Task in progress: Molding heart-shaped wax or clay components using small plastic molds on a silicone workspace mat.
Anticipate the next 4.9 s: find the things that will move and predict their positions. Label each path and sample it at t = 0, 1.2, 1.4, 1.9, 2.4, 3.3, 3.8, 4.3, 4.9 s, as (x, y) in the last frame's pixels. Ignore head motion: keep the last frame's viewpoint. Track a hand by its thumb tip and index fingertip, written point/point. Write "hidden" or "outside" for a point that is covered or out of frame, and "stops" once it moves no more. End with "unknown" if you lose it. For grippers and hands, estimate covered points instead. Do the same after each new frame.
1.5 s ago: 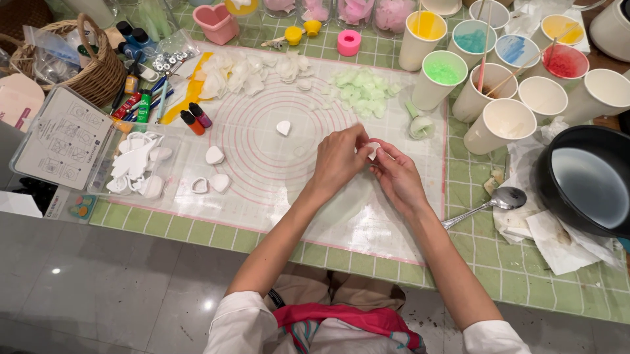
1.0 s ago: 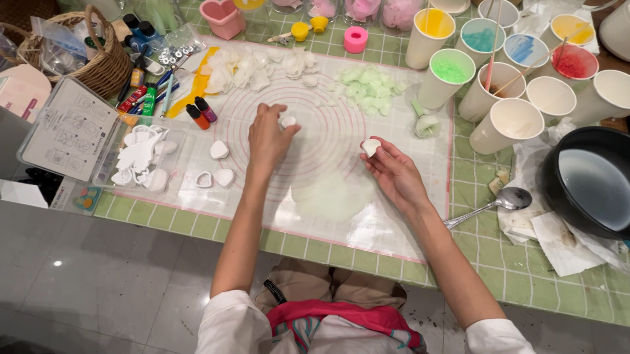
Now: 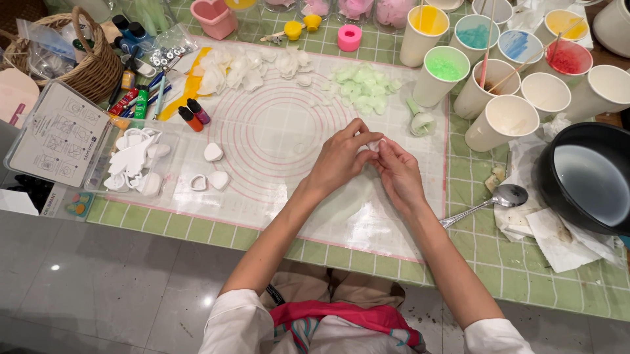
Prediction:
white petal mold, concave half: (375, 148) (377, 156) (376, 153) (379, 144) (377, 141) (382, 146) (375, 149) (381, 160) (384, 162)
white petal mold, convex half: (374, 144) (380, 149) (378, 145) (372, 142) (342, 119) (307, 129) stops
small white petal outline cutter: hidden hidden hidden hidden (318, 130) (332, 139) (340, 145) (342, 139) (354, 150)
thin pale green wax petal: hidden hidden hidden hidden (377, 140) (378, 144) (372, 148) (366, 127) (378, 139)
left hand: (374, 155)/(380, 136) (377, 148)/(378, 144) (378, 147)/(376, 140) (368, 140)/(372, 129) (342, 129)/(341, 115) (375, 155)/(372, 148) (365, 153)/(366, 149) (360, 132)/(360, 128) (374, 148)/(380, 140)
right hand: (389, 142)/(374, 139) (380, 151)/(381, 143) (381, 149)/(381, 139) (384, 146)/(380, 132) (386, 144)/(379, 128) (384, 149)/(383, 143) (376, 153)/(378, 146) (384, 144)/(375, 147) (386, 143)/(376, 141)

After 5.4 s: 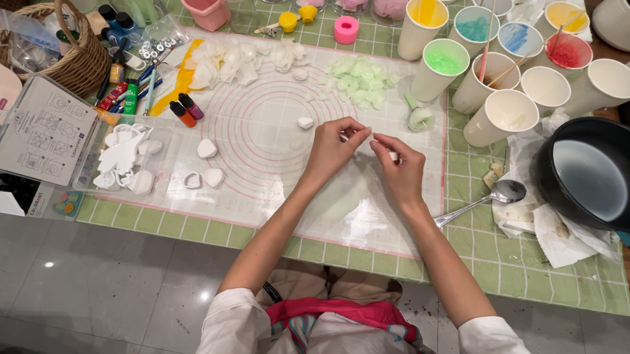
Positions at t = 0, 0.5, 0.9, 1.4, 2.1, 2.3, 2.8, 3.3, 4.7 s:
white petal mold, concave half: (397, 160) (395, 160) (394, 160) (399, 147) (397, 148) (396, 147) (397, 147) (394, 149) hidden
small white petal outline cutter: (344, 137) (343, 137) (341, 136) hidden hidden hidden (331, 142) stops
left hand: (368, 131)/(365, 133) (367, 134)/(366, 134) (363, 134)/(362, 134) (329, 95)/(325, 93) (289, 132)/(274, 135) (296, 137)/(297, 132) (340, 154)/(334, 133) (343, 152)/(335, 133) (331, 143)/(330, 143)
right hand: (375, 143)/(373, 135) (374, 144)/(373, 138) (374, 143)/(375, 138) (382, 137)/(382, 129) (382, 141)/(379, 133) (382, 140)/(378, 133) (381, 139)/(378, 133) (379, 142)/(375, 134) (339, 152)/(345, 155)

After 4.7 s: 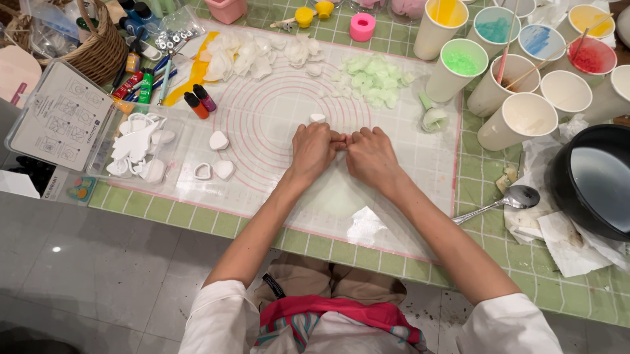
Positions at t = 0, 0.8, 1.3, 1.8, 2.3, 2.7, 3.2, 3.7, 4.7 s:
white petal mold, concave half: hidden hidden hidden hidden (387, 146) (382, 155) (376, 157) (386, 157) (392, 157)
left hand: (343, 140)/(342, 140) (344, 142)/(341, 133) (342, 144)/(339, 137) (343, 155)/(340, 155) (348, 146)/(341, 133) (349, 147)/(345, 134) (351, 147)/(345, 136) (350, 137)/(353, 130) (352, 143)/(352, 139)
right hand: (350, 150)/(356, 153) (362, 150)/(350, 137) (367, 153)/(352, 140) (357, 150)/(358, 154) (377, 145)/(367, 127) (369, 154)/(359, 136) (359, 161)/(358, 140) (360, 155)/(361, 127) (368, 150)/(366, 138)

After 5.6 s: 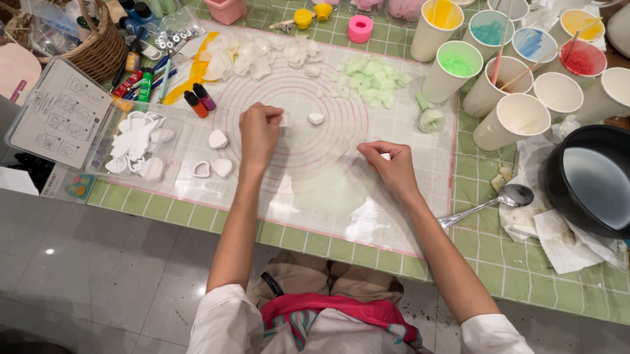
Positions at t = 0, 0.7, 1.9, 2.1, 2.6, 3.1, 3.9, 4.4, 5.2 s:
white petal mold, concave half: (385, 156) (372, 150) (362, 144) (367, 142) (369, 140) (371, 140) (377, 141) (374, 143) (374, 138)
white petal mold, convex half: (316, 118) (316, 118) (316, 118) (316, 118) (328, 114) (373, 133) (376, 135) (373, 139) (376, 132)
thin pale green wax petal: (353, 149) (356, 136) (361, 143) (366, 141) (369, 139) hidden hidden hidden hidden
left hand: (277, 116)/(280, 110) (351, 136)/(351, 135) (355, 134)/(350, 133) (315, 103)/(315, 100) (329, 125)/(327, 107) (370, 145)/(374, 119) (377, 147)/(373, 123) (370, 144)/(373, 133) (372, 137)/(375, 124)
right hand: (361, 149)/(359, 153) (383, 136)/(361, 129) (375, 142)/(361, 132) (379, 139)/(363, 131) (382, 138)/(367, 130) (386, 136)/(369, 128) (380, 141)/(374, 125) (374, 145)/(375, 133) (380, 138)/(376, 122)

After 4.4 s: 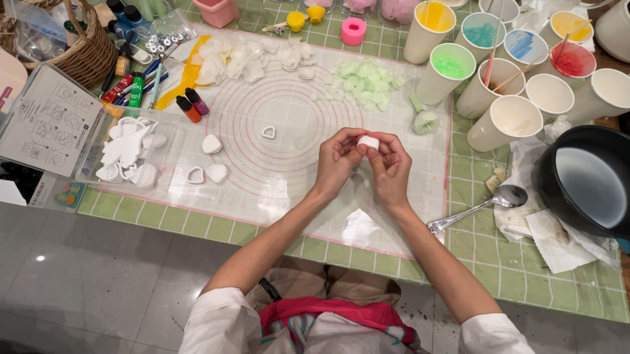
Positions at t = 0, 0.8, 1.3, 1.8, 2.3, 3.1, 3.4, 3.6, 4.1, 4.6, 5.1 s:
white petal mold, concave half: (368, 146) (369, 140) (371, 141) (374, 140) (378, 142) (386, 159) (389, 158) (391, 158) (394, 159) (396, 159) (410, 150)
white petal mold, convex half: (368, 142) (370, 134) (366, 142) (341, 130) (345, 142) (344, 144) (342, 141) (342, 141) (344, 142) (345, 142) (307, 92)
left hand: (365, 147)/(368, 135) (367, 140)/(370, 127) (363, 138)/(365, 128) (338, 122)/(350, 119) (366, 144)/(369, 134) (362, 135)/(357, 136) (363, 136)/(359, 137) (363, 136)/(362, 137) (366, 135)/(362, 137) (367, 137)/(365, 134) (322, 95)/(316, 95)
right hand: (369, 148)/(369, 136) (374, 141)/(370, 125) (374, 144)/(370, 124) (382, 140)/(373, 128) (381, 143)/(381, 136) (368, 148)/(371, 138) (371, 144)/(374, 138) (371, 144)/(374, 136) (374, 143)/(376, 138) (376, 142)/(378, 137) (393, 129)/(390, 128)

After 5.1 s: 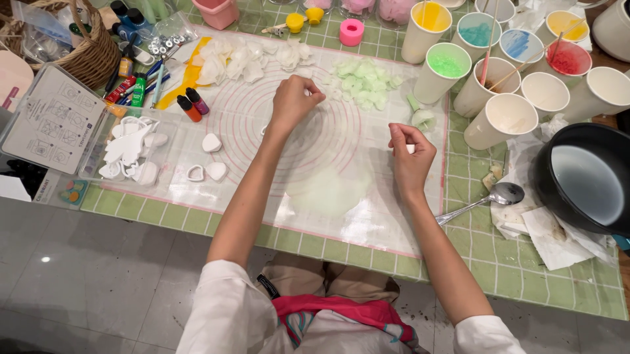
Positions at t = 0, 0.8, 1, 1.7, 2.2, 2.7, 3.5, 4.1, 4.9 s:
white petal mold, concave half: (409, 148) (404, 148) (404, 149) (402, 147) (371, 160) hidden hidden hidden hidden
white petal mold, convex half: (307, 92) (288, 115) (287, 115) stops
small white petal outline cutter: (264, 131) hidden hidden hidden (323, 152) (326, 153) (327, 160) (333, 156) (333, 156)
left hand: (322, 95)/(316, 95) (293, 121)/(287, 109) (287, 116)/(285, 107) (314, 152)/(315, 127) (325, 155)/(327, 125) (327, 158)/(332, 128) (320, 157)/(328, 142) (316, 164)/(328, 152) (315, 164)/(329, 153)
right hand: (392, 128)/(390, 127) (388, 131)/(383, 132) (387, 132)/(382, 133) (385, 134)/(379, 134) (357, 156)/(349, 145) (345, 164)/(334, 150) (344, 166)/(337, 160) (339, 162)/(338, 163) (341, 158)/(346, 166)

